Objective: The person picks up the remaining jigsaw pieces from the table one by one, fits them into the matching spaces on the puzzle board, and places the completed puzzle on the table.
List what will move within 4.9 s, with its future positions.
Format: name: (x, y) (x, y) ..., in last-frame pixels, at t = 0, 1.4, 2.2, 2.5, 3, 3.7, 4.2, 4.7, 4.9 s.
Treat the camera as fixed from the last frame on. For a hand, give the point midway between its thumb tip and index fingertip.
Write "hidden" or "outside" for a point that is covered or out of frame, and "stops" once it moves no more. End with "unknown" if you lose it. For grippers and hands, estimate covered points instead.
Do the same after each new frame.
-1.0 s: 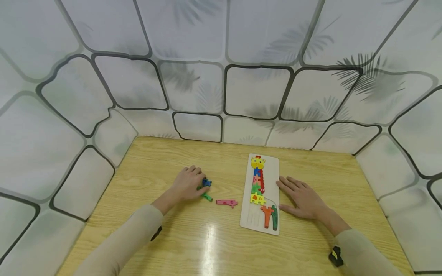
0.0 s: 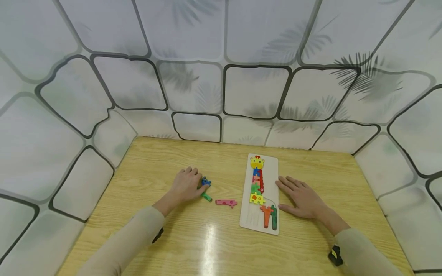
blue jigsaw piece: (206, 182) (211, 182) (216, 184) stops
left hand: (204, 183) (210, 183) (217, 185) stops

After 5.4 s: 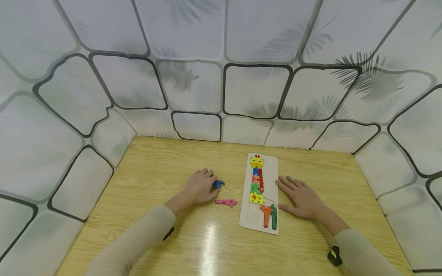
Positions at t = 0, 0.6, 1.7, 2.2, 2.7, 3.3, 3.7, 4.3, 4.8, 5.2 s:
blue jigsaw piece: (218, 184) (224, 184) (237, 188) (244, 192) (249, 195) (255, 197) (259, 198) (263, 201) (266, 201) (268, 202)
left hand: (217, 185) (223, 185) (236, 189) (244, 193) (248, 196) (253, 199) (258, 199) (262, 202) (265, 202) (267, 202)

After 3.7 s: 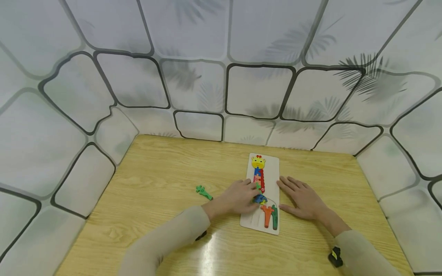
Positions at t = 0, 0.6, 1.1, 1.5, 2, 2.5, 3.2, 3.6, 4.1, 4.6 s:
blue jigsaw piece: (260, 199) (264, 201) (267, 201) stops
left hand: (259, 200) (263, 202) (266, 202) stops

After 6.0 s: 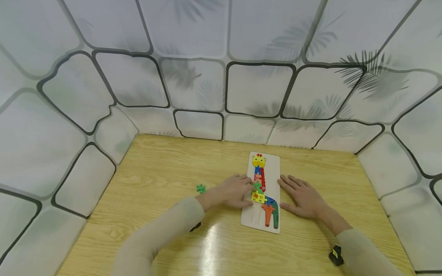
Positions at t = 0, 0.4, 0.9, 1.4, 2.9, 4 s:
left hand: (255, 197) (248, 197) (240, 199) (237, 200) stops

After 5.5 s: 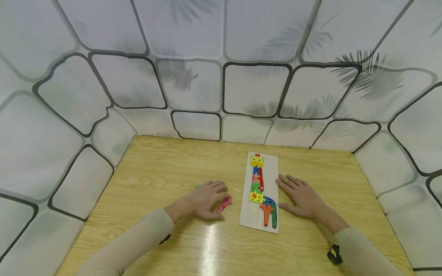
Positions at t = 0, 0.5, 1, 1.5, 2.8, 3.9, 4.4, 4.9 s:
pink giraffe leg jigsaw piece: (224, 205) (224, 206) (225, 206) (225, 206) (239, 208) (247, 210) stops
left hand: (228, 206) (225, 207) (225, 207) (226, 207) (240, 207) (248, 211) stops

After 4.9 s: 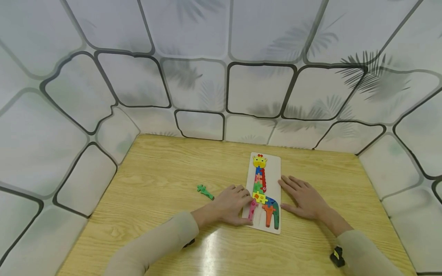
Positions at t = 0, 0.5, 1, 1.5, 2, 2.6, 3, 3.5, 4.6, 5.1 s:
left hand: (253, 211) (253, 212) (253, 212) (253, 212) (253, 212) (249, 210) (244, 208) (235, 201) (212, 191) (206, 193)

